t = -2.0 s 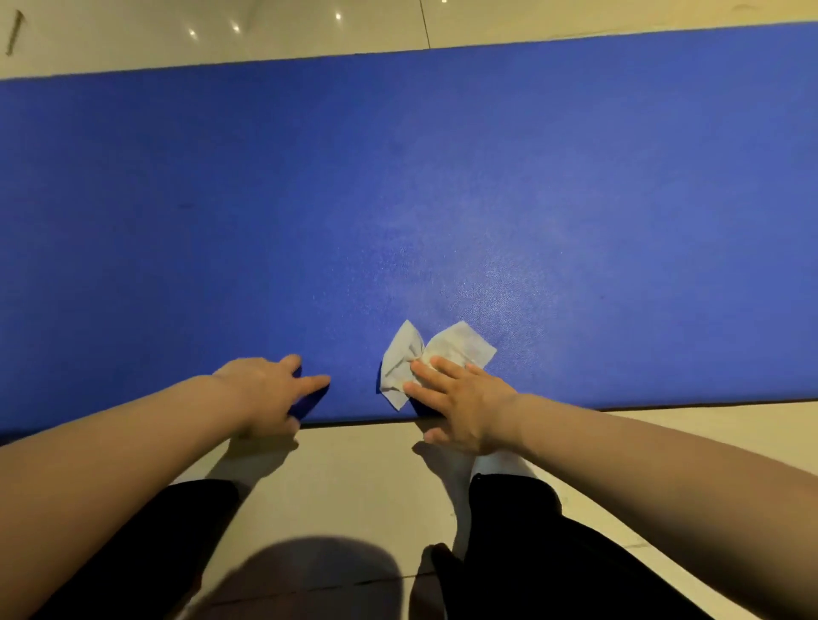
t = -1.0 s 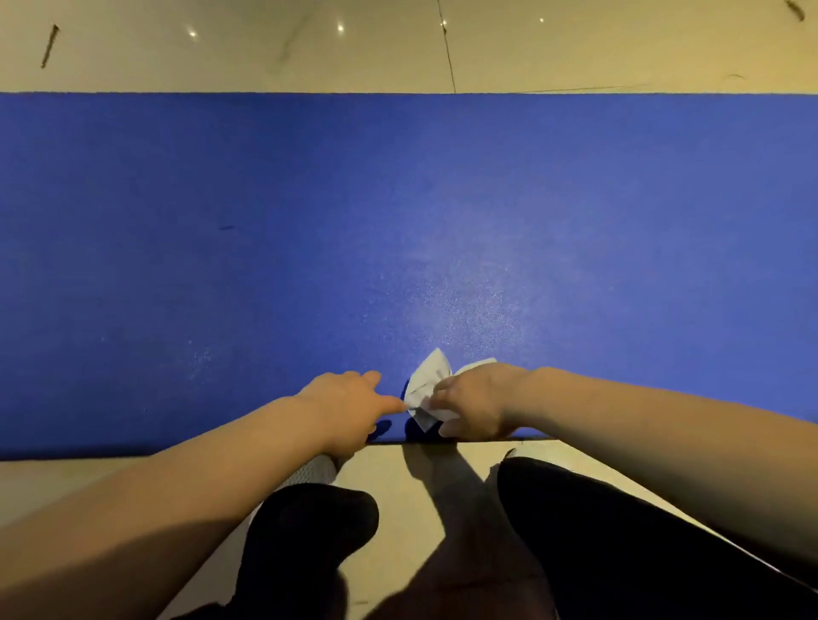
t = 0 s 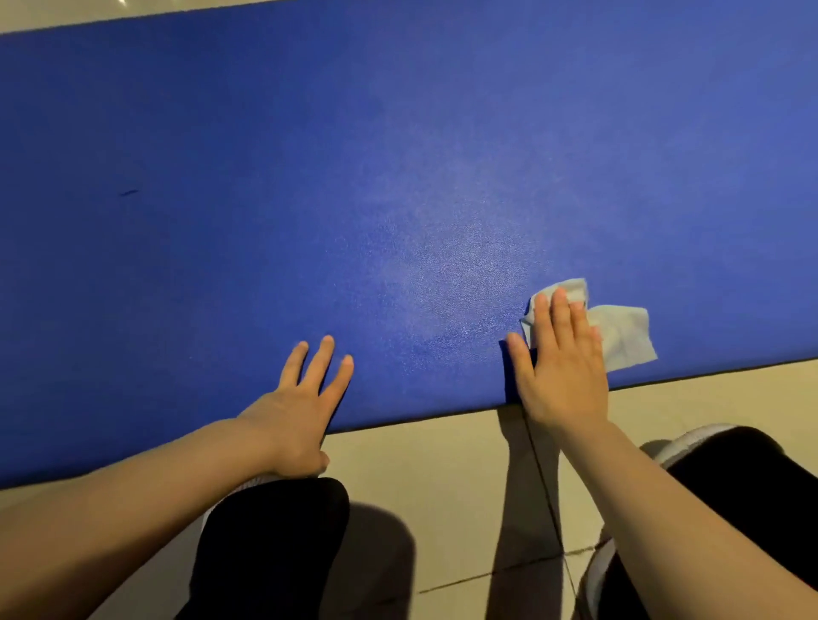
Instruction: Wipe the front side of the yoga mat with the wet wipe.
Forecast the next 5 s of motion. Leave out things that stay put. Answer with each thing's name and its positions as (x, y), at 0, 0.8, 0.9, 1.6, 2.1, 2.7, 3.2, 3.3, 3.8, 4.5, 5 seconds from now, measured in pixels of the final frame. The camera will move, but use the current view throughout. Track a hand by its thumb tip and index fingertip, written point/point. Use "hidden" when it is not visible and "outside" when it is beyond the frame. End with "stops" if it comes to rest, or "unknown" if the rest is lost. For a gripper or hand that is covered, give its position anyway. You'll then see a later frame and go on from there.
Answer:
white wet wipe: (585, 331) (463, 395) (442, 402) (411, 318) (393, 317) (448, 271) (526, 233) (481, 240) (527, 184) (498, 153) (396, 141)
left hand: (328, 452)/(351, 351) (336, 459)/(359, 351) (340, 459)/(359, 349) (353, 384)/(337, 305) (333, 405)/(290, 272) (332, 411)/(294, 274) (329, 414)/(290, 278) (330, 413)/(289, 277) (327, 410)/(291, 279) (305, 244)/(292, 230) (267, 173)/(240, 159)
right hand: (513, 336)/(541, 296) (377, 441)/(413, 380) (361, 446)/(390, 389) (352, 343)/(370, 298) (319, 351)/(352, 310) (372, 275)/(406, 237) (460, 222)/(489, 198) (407, 238)/(439, 208) (466, 168)/(482, 163) (439, 152)/(456, 128) (353, 143)/(356, 132)

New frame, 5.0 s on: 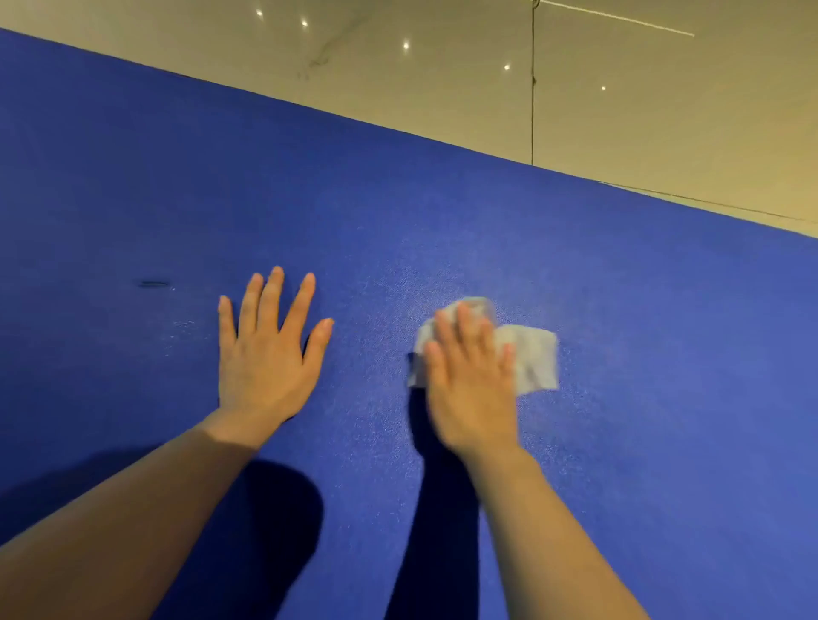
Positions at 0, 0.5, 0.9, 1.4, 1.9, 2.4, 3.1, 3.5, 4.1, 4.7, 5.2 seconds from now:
white wet wipe: (484, 350) (415, 284) (575, 254) (460, 196) (470, 184) (607, 217) (582, 273) (381, 292) (514, 418) (392, 414) (190, 560)
left hand: (322, 323)/(299, 284) (320, 322)/(298, 278) (316, 320)/(296, 278) (312, 320)/(295, 279) (318, 327)/(299, 287) (323, 311)/(300, 285) (321, 323)/(301, 286) (295, 419)/(292, 368) (204, 547)/(228, 504) (40, 605)/(41, 549) outside/(46, 547)
right hand: (436, 346)/(439, 307) (336, 300)/(360, 256) (505, 244)/(537, 219) (403, 223)/(409, 184) (396, 190)/(424, 160) (531, 201)/(572, 180) (504, 275)/(535, 239) (281, 308)/(322, 267) (420, 400)/(472, 356) (308, 446)/(340, 376) outside/(110, 568)

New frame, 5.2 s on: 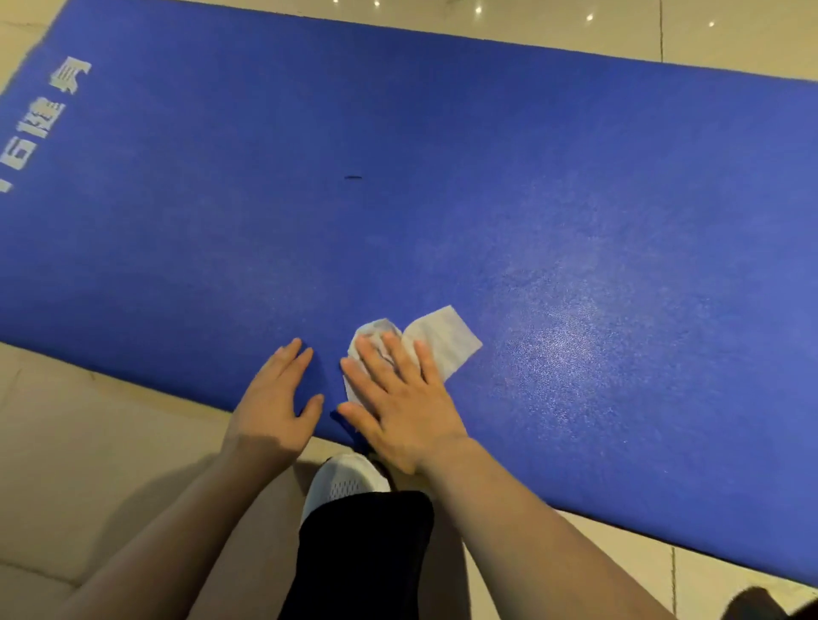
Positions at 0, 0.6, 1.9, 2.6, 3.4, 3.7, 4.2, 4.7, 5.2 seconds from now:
white wet wipe: (409, 354) (583, 387) (779, 422) (604, 413) (606, 456) (621, 521) (677, 537) (708, 433) (529, 424)
blue yoga mat: (575, 245) (575, 245) (628, 210) (503, 216) (416, 219) stops
left hand: (324, 393)/(307, 349) (359, 406)/(345, 353) (488, 370)/(551, 356) (416, 421)/(420, 374) (367, 425)/(396, 384) (461, 471)/(438, 375) (467, 471)/(433, 374) (477, 473)/(437, 374) (466, 473)/(435, 375)
right hand: (339, 399)/(346, 368) (491, 396)/(525, 347) (730, 468)/(713, 377) (578, 445)/(534, 379) (557, 498)/(557, 451) (516, 502)/(574, 464) (591, 510)/(640, 475) (632, 419)/(666, 381) (470, 449)/(491, 394)

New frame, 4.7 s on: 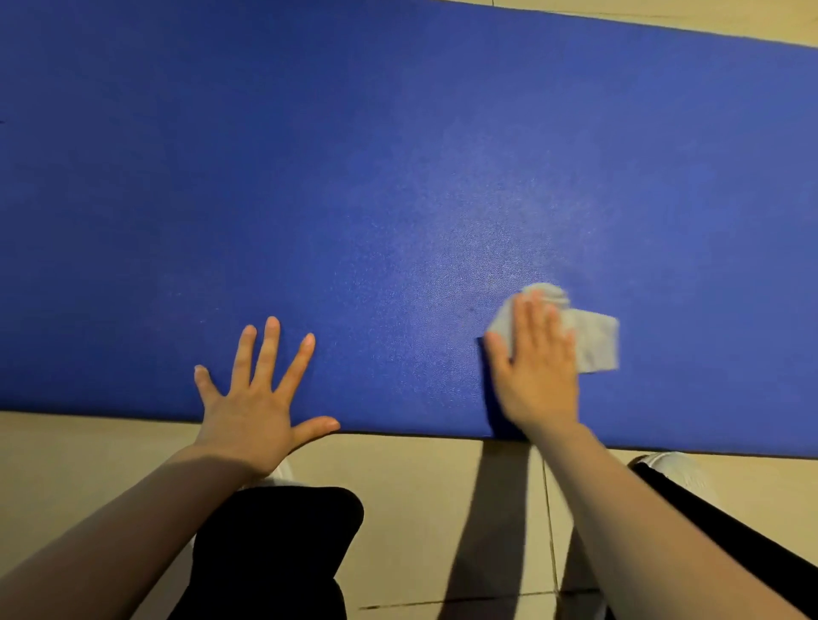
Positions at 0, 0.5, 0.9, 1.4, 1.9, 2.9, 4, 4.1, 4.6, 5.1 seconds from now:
white wet wipe: (552, 334) (403, 358) (556, 410) (576, 381) (457, 290) (564, 247) (527, 184) (564, 194) (512, 142) (397, 104)
left hand: (343, 409)/(304, 328) (342, 415)/(303, 330) (342, 411)/(301, 335) (325, 412)/(295, 365) (323, 396)/(290, 326) (337, 371)/(320, 320) (326, 216)/(318, 212) (332, 194)/(319, 182) (327, 160)/(302, 141) (327, 159)/(301, 133)
right hand: (491, 335)/(521, 297) (345, 392)/(368, 339) (474, 403)/(530, 371) (510, 376)/(550, 344) (405, 313)/(420, 270) (491, 233)/(537, 212) (474, 178)/(495, 155) (518, 187)/(542, 160) (475, 146)/(482, 123) (349, 125)/(353, 99)

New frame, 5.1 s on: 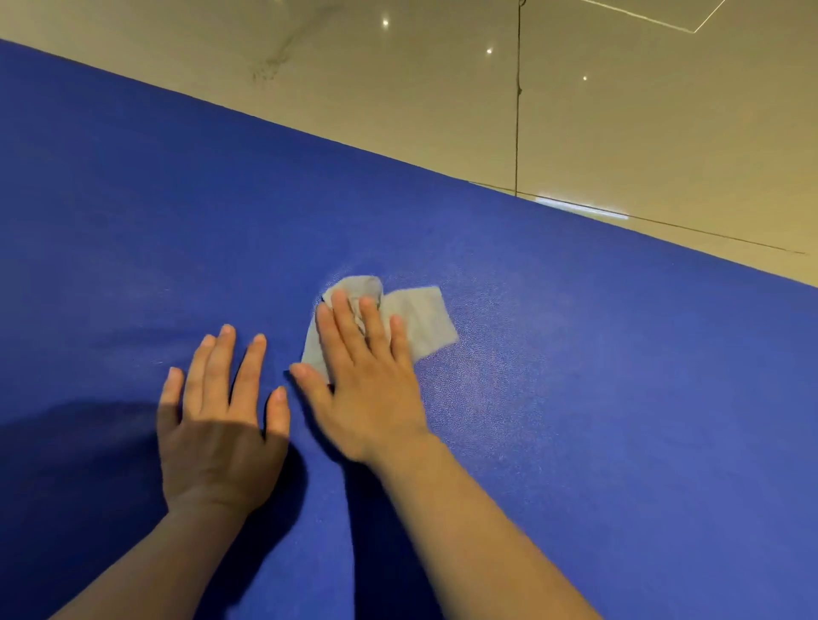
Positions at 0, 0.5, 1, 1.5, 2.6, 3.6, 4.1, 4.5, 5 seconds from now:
white wet wipe: (376, 326) (459, 291) (526, 242) (407, 188) (497, 380) (270, 505) (518, 610) outside outside
blue yoga mat: (230, 371) (230, 371) (230, 371) (230, 371) (230, 371) (230, 371) (230, 371) (230, 371) (152, 323)
left hand: (268, 386)/(241, 336) (271, 387)/(244, 337) (273, 384)/(246, 340) (271, 386)/(249, 342) (274, 452)/(277, 404) outside outside outside outside
right hand: (300, 367)/(322, 300) (380, 284)/(422, 248) (460, 240)/(485, 206) (342, 199)/(355, 161) (413, 367)/(454, 328) (141, 593)/(197, 482) outside/(481, 529) outside outside

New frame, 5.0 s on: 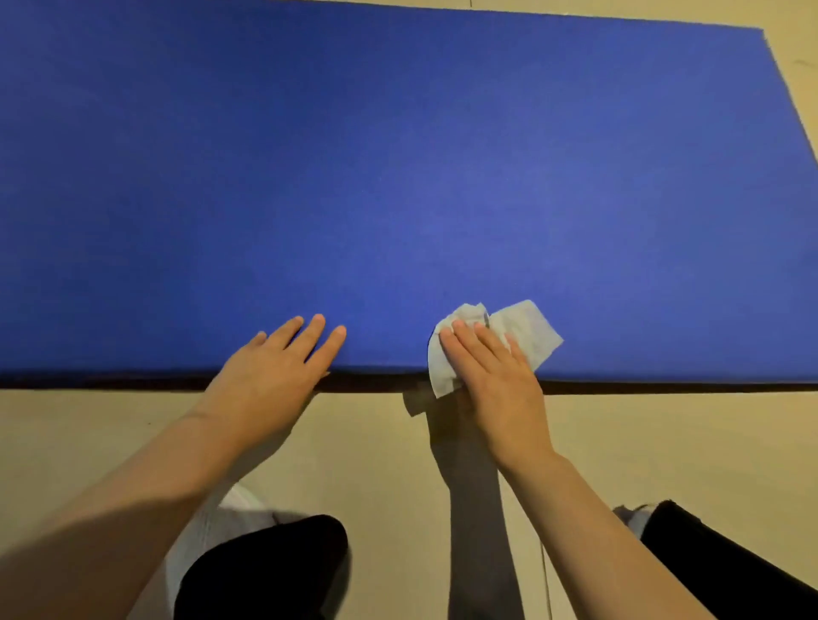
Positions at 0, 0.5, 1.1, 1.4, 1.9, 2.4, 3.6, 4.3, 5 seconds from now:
white wet wipe: (489, 344) (489, 326) (416, 409) (484, 415) (429, 409) (446, 385) (558, 337) (509, 306) (518, 339)
blue yoga mat: (236, 169) (221, 160) (222, 194) (224, 201) stops
left hand: (290, 390)/(317, 338) (299, 356)/(291, 319) (251, 411)/(276, 386) (292, 423)/(266, 389) (323, 428)/(314, 340) (321, 424)/(308, 343) (320, 423)/(302, 351) (315, 429)/(306, 348) (491, 366)/(491, 347)
right hand: (459, 393)/(449, 335) (452, 372)/(448, 312) (392, 443)/(385, 408) (432, 447)/(453, 395) (354, 459)/(383, 395) (373, 429)/(402, 372) (492, 318)/(535, 295) (485, 357)/(467, 299) (548, 377)/(536, 361)

